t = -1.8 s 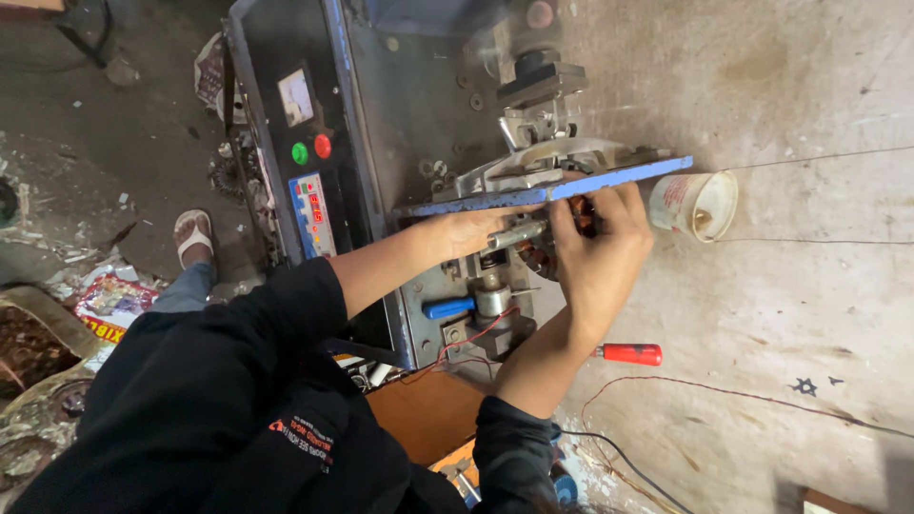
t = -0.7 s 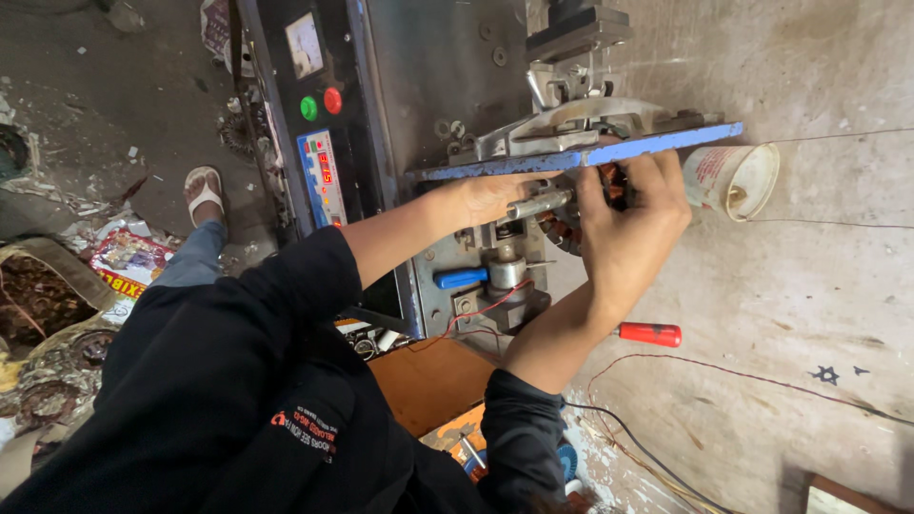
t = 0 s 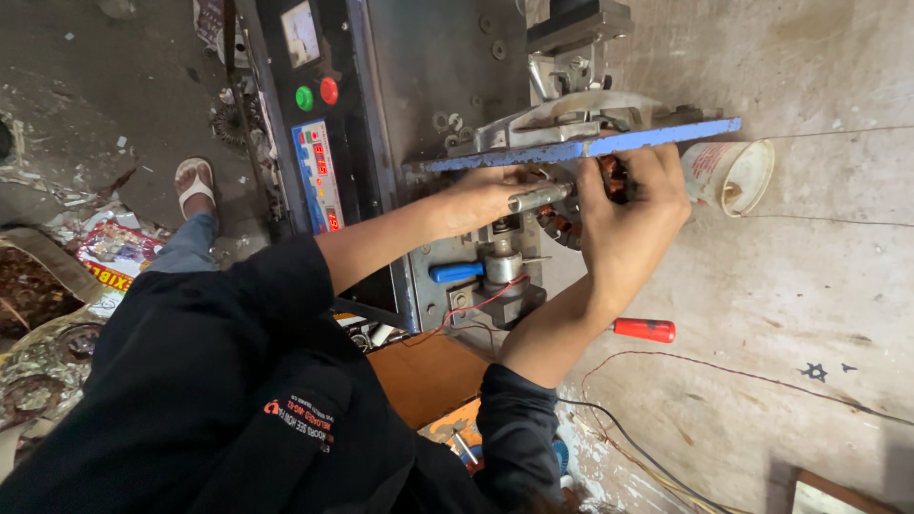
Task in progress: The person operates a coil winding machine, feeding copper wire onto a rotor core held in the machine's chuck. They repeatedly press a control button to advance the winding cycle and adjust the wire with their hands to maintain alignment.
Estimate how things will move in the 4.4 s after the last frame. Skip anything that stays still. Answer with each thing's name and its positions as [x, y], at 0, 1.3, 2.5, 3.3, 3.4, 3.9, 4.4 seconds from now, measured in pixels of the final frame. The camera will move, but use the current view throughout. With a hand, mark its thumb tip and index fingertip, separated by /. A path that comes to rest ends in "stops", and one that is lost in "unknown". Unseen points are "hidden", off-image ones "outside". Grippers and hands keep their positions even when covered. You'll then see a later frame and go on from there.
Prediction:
left hand: [542, 190]/[554, 188] [563, 168]/[575, 158] [559, 168]/[575, 149] [559, 167]/[574, 147] [560, 167]/[575, 149] [559, 168]/[573, 149] [561, 169]/[574, 157]

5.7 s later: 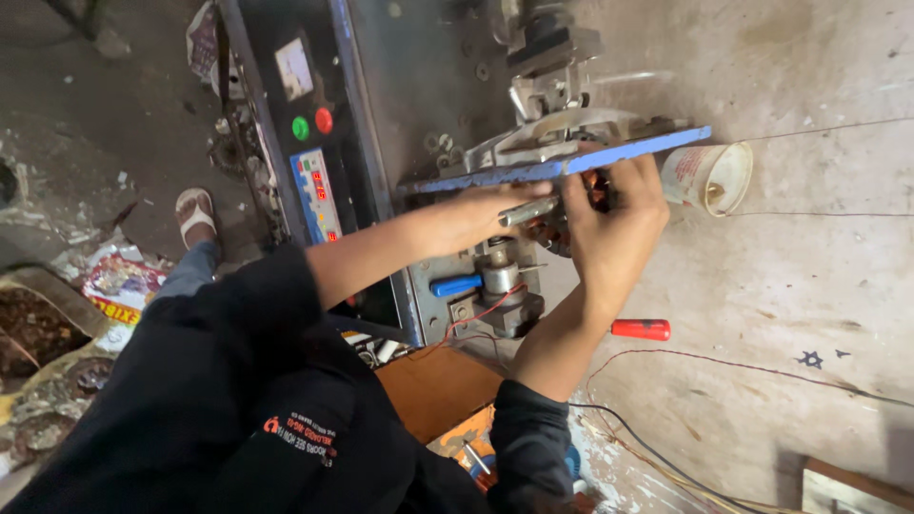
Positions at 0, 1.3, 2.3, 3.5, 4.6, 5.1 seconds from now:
copper-wound rotor core with steel shaft: [574, 207] [584, 198] [582, 200] [579, 214] [565, 227] [563, 215]
perforated L-shaped metal winding arm: hidden outside [492, 23] stops
left hand: [542, 187]/[559, 183] [506, 65]/outside [538, 217]/[533, 152] [546, 225]/[556, 179] [528, 182]/[545, 177] [529, 177]/[545, 168]
right hand: [571, 171]/[588, 145] [579, 171]/[596, 151] [582, 170]/[603, 147] [561, 216]/[620, 197] [567, 206]/[583, 191] [565, 197]/[581, 180]

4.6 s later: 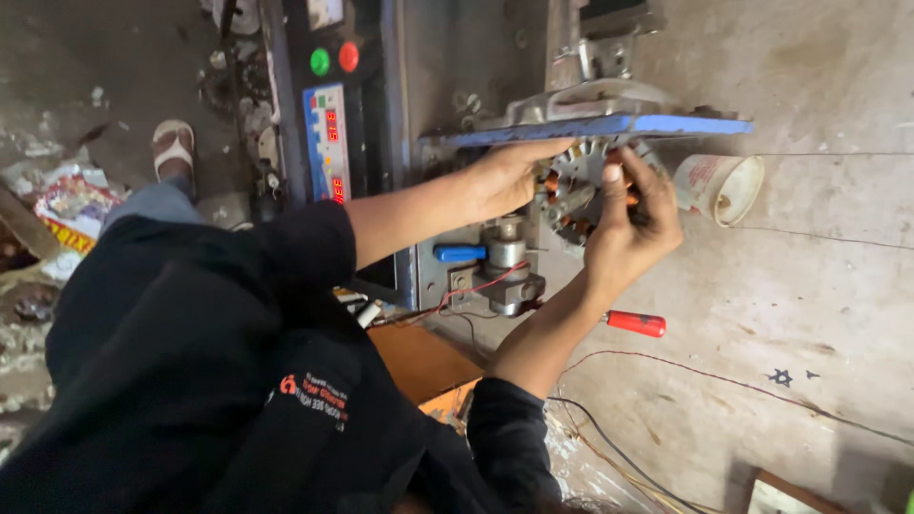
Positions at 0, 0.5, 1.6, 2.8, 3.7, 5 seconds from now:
copper-wound rotor core with steel shaft: [597, 191] [594, 181] [601, 171] [606, 184] stops
left hand: [564, 142]/[580, 141] [563, 139]/[578, 133] [562, 129]/[578, 133] [443, 186]/[453, 180] [327, 108]/[312, 69] [581, 154]/[597, 143]
right hand: [610, 166]/[630, 152] [605, 158]/[625, 143] [613, 142]/[634, 131] [612, 152]/[636, 143] [612, 149]/[634, 138] [610, 146]/[637, 134]

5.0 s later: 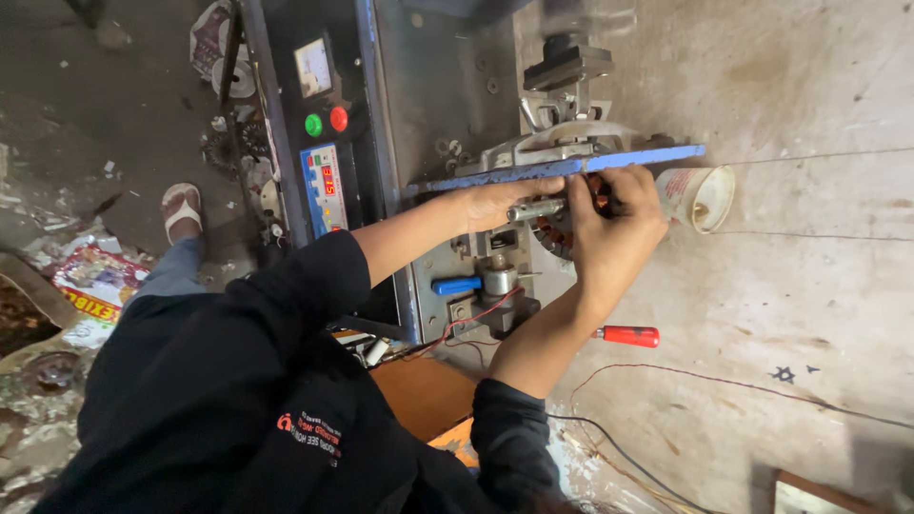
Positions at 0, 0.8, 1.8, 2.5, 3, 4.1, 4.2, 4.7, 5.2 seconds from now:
copper-wound rotor core with steel shaft: [574, 210] [588, 195] [586, 126] [575, 130] [586, 127] [566, 126] [581, 134] [585, 154] [585, 170]
left hand: [555, 184]/[570, 171] [542, 177]/[555, 172] [546, 143]/[561, 164] [547, 120]/[562, 117] [552, 125]/[569, 107] [535, 115]/[541, 104] [538, 155]/[562, 122] [541, 117]/[564, 127] [560, 141]/[574, 127]
right hand: [577, 177]/[598, 166] [610, 161]/[625, 136] [596, 96]/[612, 69] [594, 123]/[606, 95] [597, 131]/[605, 95] [594, 127]/[606, 90] [604, 126]/[611, 90] [612, 126]/[623, 107] [592, 138]/[613, 119]

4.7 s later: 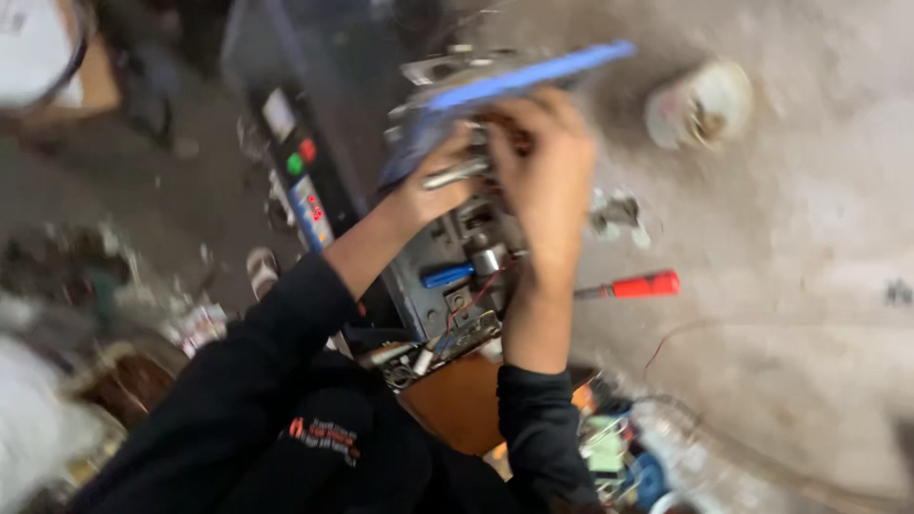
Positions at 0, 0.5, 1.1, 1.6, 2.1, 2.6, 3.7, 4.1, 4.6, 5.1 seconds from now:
copper-wound rotor core with steel shaft: [503, 154] [506, 171] stops
left hand: [456, 133]/[494, 130] [480, 149]/[499, 127] [483, 151]/[504, 131] [476, 154]/[495, 126] [482, 142]/[501, 123] [483, 158]/[504, 136] [476, 151]/[502, 126] [479, 147]/[502, 129] [479, 154]/[500, 137] [478, 155]/[499, 135]
right hand: [496, 127]/[495, 106] [483, 144]/[490, 121] stops

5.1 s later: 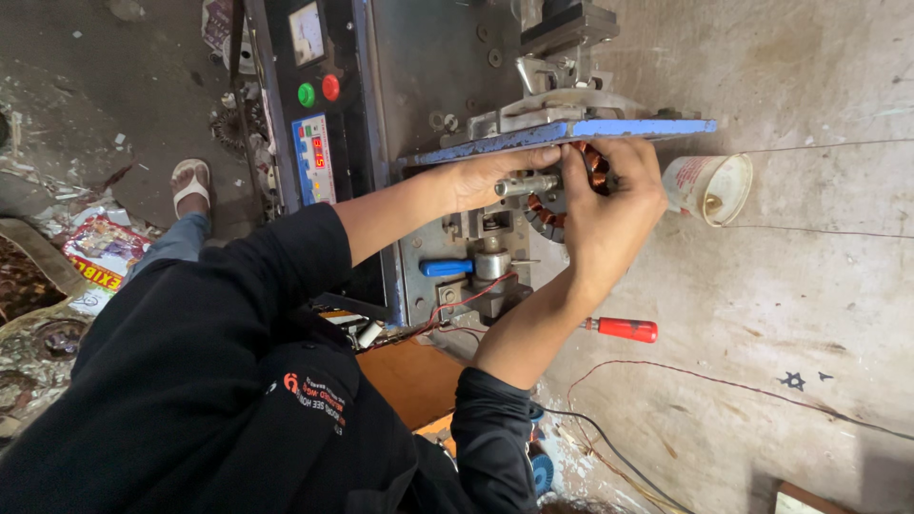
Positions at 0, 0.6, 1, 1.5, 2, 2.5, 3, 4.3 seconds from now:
copper-wound rotor core with steel shaft: [567, 184] [568, 185] [566, 185] [567, 184] [568, 187] [570, 188] [587, 179] [577, 168]
left hand: [548, 158]/[565, 145] [551, 158]/[566, 149] [547, 155]/[561, 145] [542, 171]/[558, 162] [534, 156]/[555, 155] [535, 178]/[557, 174] [460, 253]/[481, 261] [531, 201]/[534, 144]
right hand: [573, 151]/[594, 138] [571, 151]/[595, 139] [572, 150]/[594, 138] [571, 150]/[594, 140] [571, 153]/[592, 138] [575, 153]/[594, 138] [586, 145]/[601, 118] [589, 133]/[605, 103]

